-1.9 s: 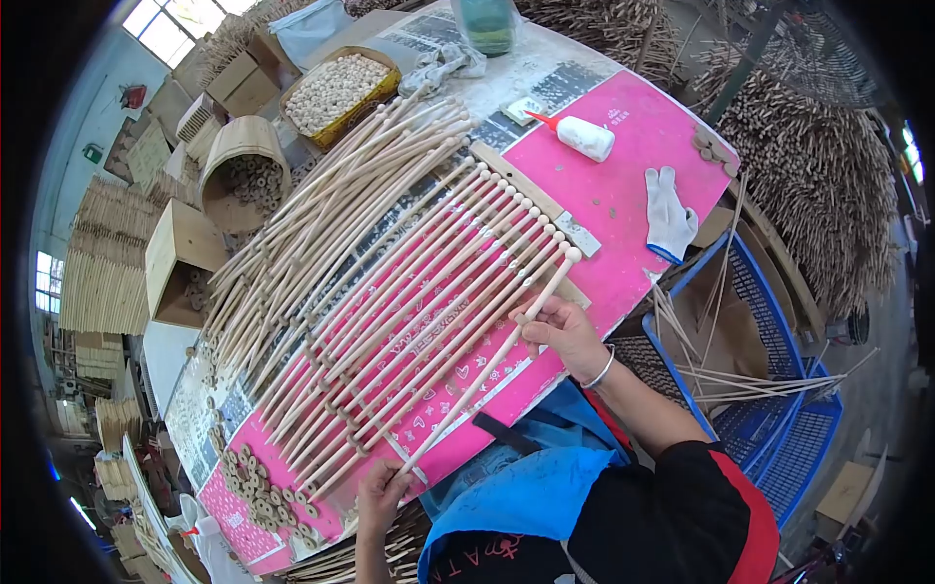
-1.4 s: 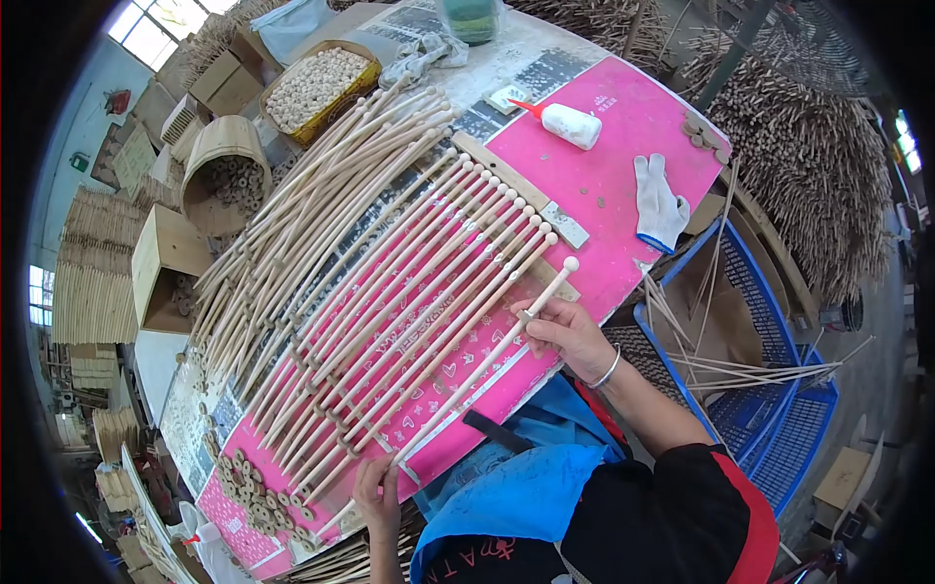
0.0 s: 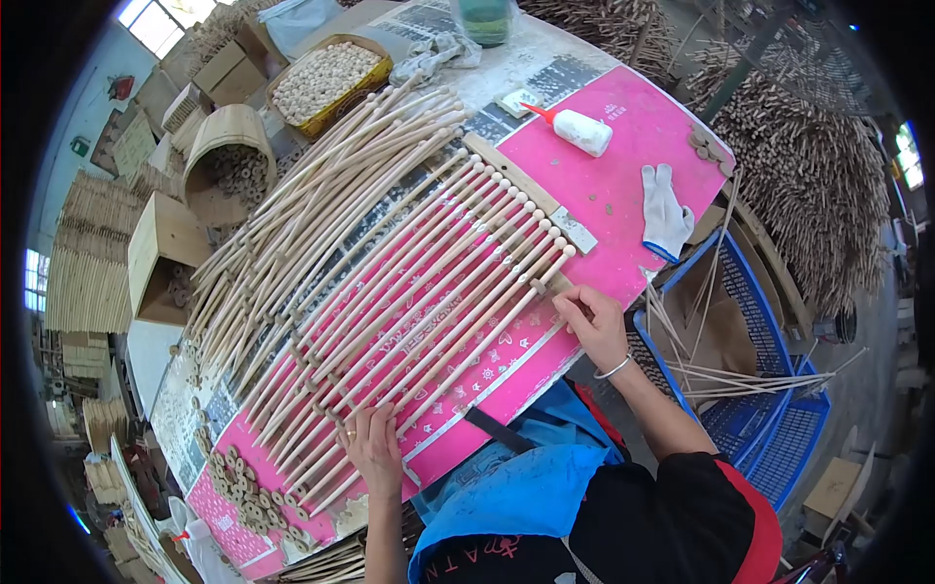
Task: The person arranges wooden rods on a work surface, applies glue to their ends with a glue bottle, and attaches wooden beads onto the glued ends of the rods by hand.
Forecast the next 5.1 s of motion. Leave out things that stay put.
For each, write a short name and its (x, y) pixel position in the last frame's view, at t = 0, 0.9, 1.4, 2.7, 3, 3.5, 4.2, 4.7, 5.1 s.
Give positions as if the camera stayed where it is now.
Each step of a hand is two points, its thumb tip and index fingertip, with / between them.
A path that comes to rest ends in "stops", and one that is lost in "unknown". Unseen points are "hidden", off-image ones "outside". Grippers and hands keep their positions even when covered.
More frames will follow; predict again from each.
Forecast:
ball-tipped wooden rod: (432, 371) (453, 403) (455, 406) (457, 403) (459, 397) (459, 391) (458, 383) stops
left hand: (387, 421)/(383, 408) (415, 450)/(408, 431) (442, 433)/(431, 401) (459, 415)/(460, 394) (464, 399)/(467, 378) (463, 394)/(465, 374) (465, 389)/(456, 356) (462, 388)/(469, 359) (459, 393)/(474, 362)
right hand: (557, 307)/(557, 310) (467, 369)/(466, 380) (489, 380)/(474, 364) (551, 313)/(553, 321) (558, 309)/(571, 304) (562, 306)/(555, 279) (581, 298)/(576, 281) (577, 290)/(568, 274) (587, 285)/(580, 268)

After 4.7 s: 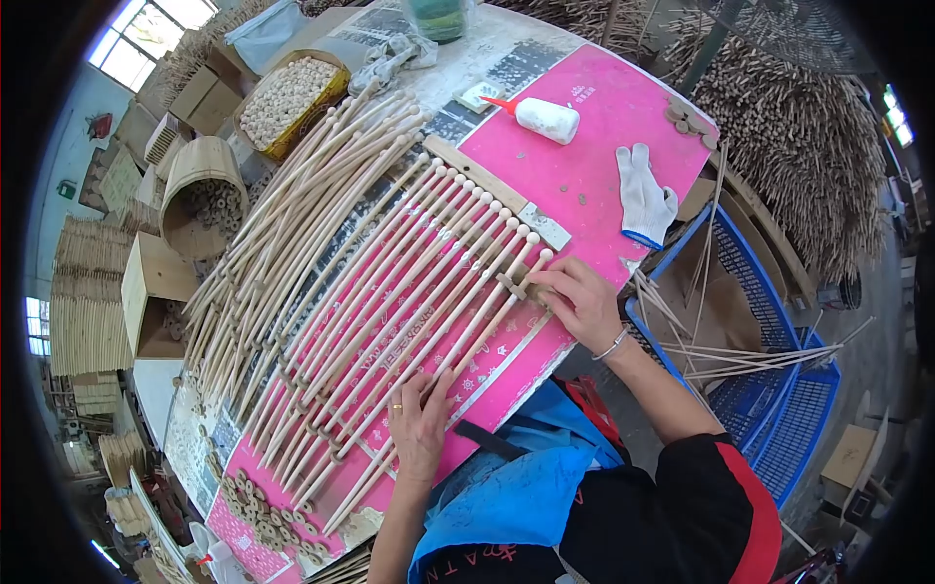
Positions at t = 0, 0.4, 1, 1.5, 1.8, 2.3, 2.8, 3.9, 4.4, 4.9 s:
ball-tipped wooden rod: (411, 364) (411, 364) (411, 364) (411, 364) (411, 364) (408, 371) (445, 381) (387, 434) (418, 410) (430, 412)
left hand: (443, 401)/(445, 372) (439, 406)/(450, 375) (450, 394)/(443, 376) (447, 393)/(439, 365) (448, 393)/(435, 363) (391, 399)/(387, 376) (393, 450)/(379, 419) (383, 443)/(341, 406) (389, 468)/(382, 443) (403, 457)/(397, 435)
right hand: (550, 292)/(538, 276) (561, 285)/(552, 269) (540, 311)/(535, 294) (550, 302)/(544, 285) (573, 278)/(566, 263) (527, 315)/(518, 304) (468, 343)/(458, 355) (391, 416)/(385, 410) (426, 357)/(412, 338) (470, 348)/(461, 336)

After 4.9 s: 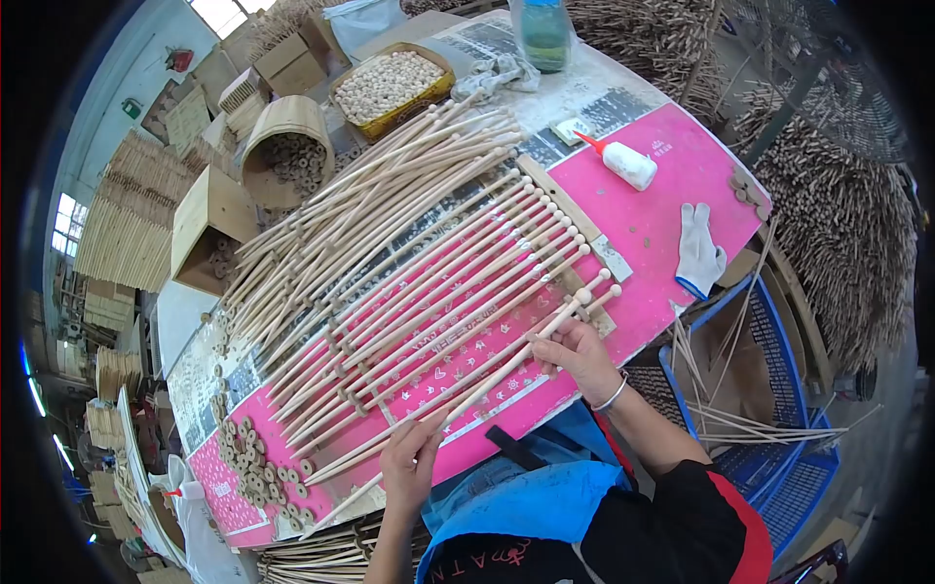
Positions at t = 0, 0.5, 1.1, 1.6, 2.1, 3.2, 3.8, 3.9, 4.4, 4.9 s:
ball-tipped wooden rod: (460, 409) (490, 418) (485, 414) stops
ball-tipped wooden rod: (441, 358) (441, 358) (441, 358) (441, 358) (480, 352) (465, 388) (454, 400) (456, 400) (455, 400) (456, 371)
left hand: (439, 436)/(440, 414) (488, 428)/(493, 407) (496, 408)/(506, 383) (470, 398)/(467, 367) (422, 399)/(431, 376) (445, 413)/(435, 371) (429, 426)/(432, 404) (429, 427)/(432, 405) (430, 425)/(437, 400) (451, 379)/(455, 362)
right hand: (534, 345)/(526, 334) (586, 348)/(583, 344) (603, 344)/(612, 336) (608, 342)/(614, 326) (542, 353)/(532, 341) (466, 394)/(453, 377) (540, 327)/(528, 318) (545, 328)/(534, 317) (555, 335)/(548, 329) (613, 298)/(609, 301)

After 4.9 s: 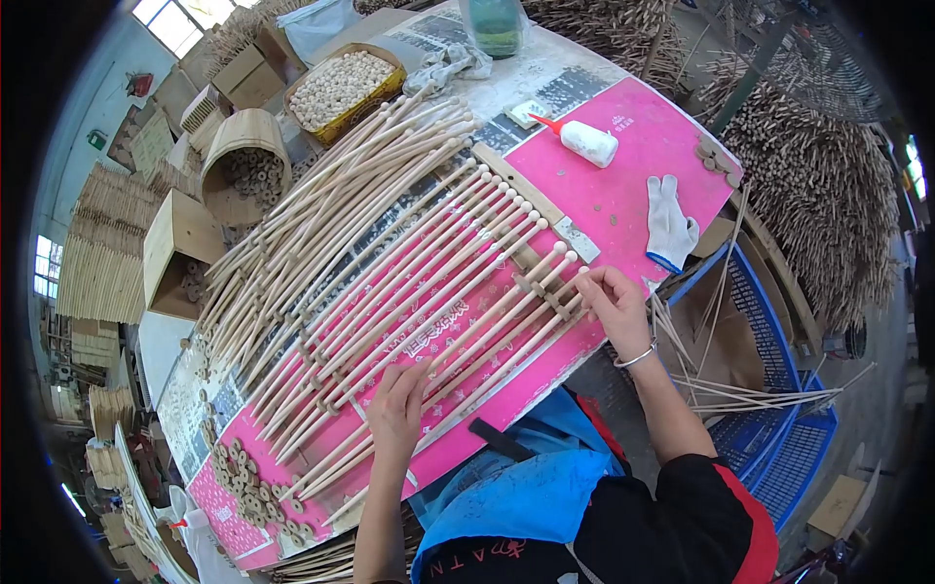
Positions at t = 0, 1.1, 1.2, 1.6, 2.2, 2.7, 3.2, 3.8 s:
ball-tipped wooden rod: (408, 340) (408, 340) (408, 340) (408, 340) (405, 337) (428, 357) (437, 371) (421, 390)
left hand: (422, 381)/(425, 363) (429, 362)/(433, 344) (428, 362)/(433, 344) (404, 369)/(401, 345) (373, 387)/(375, 366) (336, 449)/(320, 425) (402, 410)/(374, 364) (386, 431)/(386, 408)
right hand: (580, 281)/(577, 284) (530, 277)/(521, 270) (529, 276)/(521, 270) (555, 258)/(548, 249) (495, 329)/(482, 319) (463, 302)/(448, 318) (414, 392)/(400, 377) (486, 307)/(478, 302)

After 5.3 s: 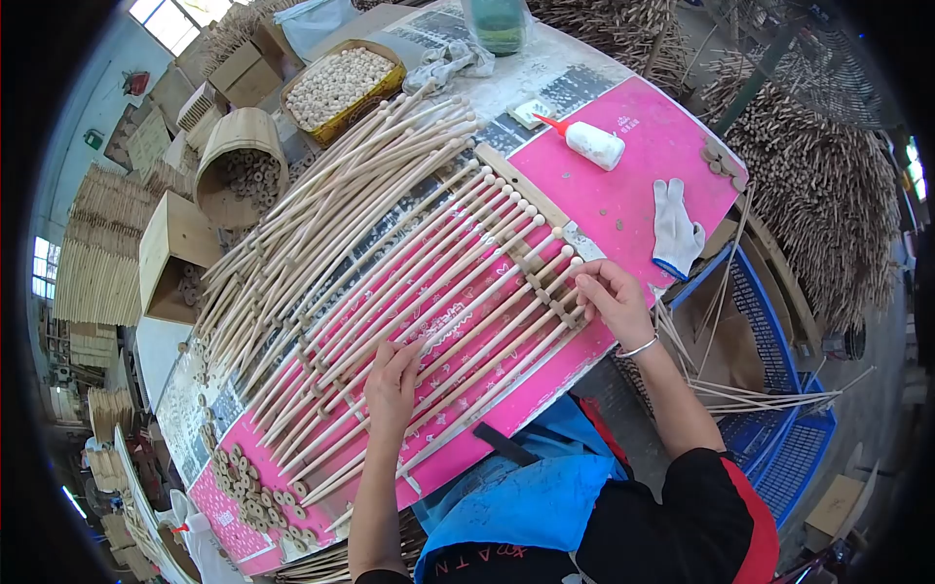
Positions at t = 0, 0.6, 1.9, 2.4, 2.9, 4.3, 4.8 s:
left hand: (416, 360)/(419, 342) (412, 360)/(415, 340) (432, 378)/(436, 356) (426, 373)/(431, 352) (446, 394)/(445, 372) (448, 398)/(454, 376) (466, 415)/(463, 385)
right hand: (581, 276)/(572, 276) (525, 264)/(518, 256) (547, 275)/(541, 267) (538, 274)/(531, 266) (551, 298)/(544, 285) (558, 307)/(553, 294) (585, 302)/(580, 288)

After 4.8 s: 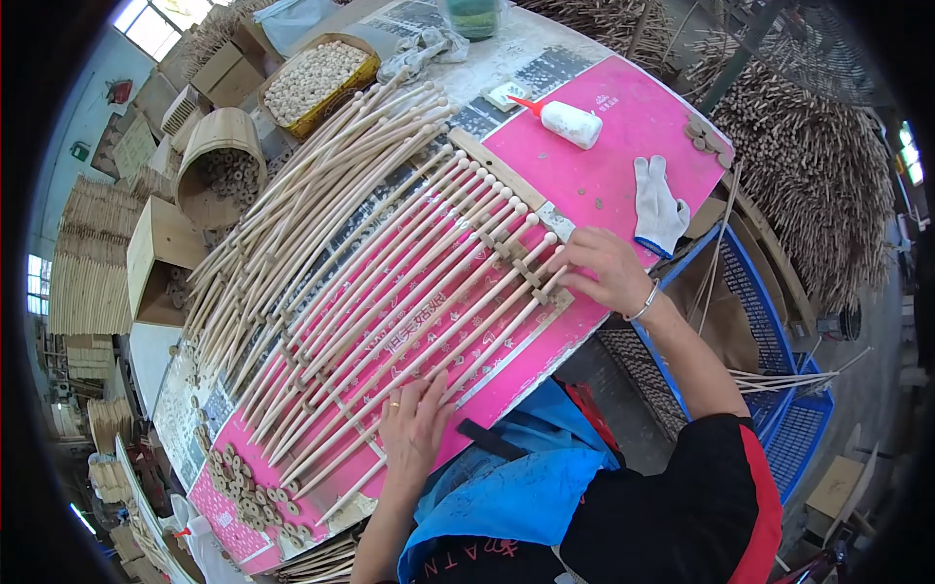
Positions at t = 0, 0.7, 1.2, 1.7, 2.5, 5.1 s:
left hand: (446, 403)/(440, 373) (437, 404)/(443, 376) (398, 340)/(399, 317) (407, 329)/(414, 307) (353, 408)/(343, 393) (410, 481)/(416, 443)
right hand: (563, 283)/(557, 269) (555, 304)/(546, 288) (539, 276)/(536, 264) (500, 243)/(485, 236) (590, 450)/(575, 464) (441, 478)/(433, 456)

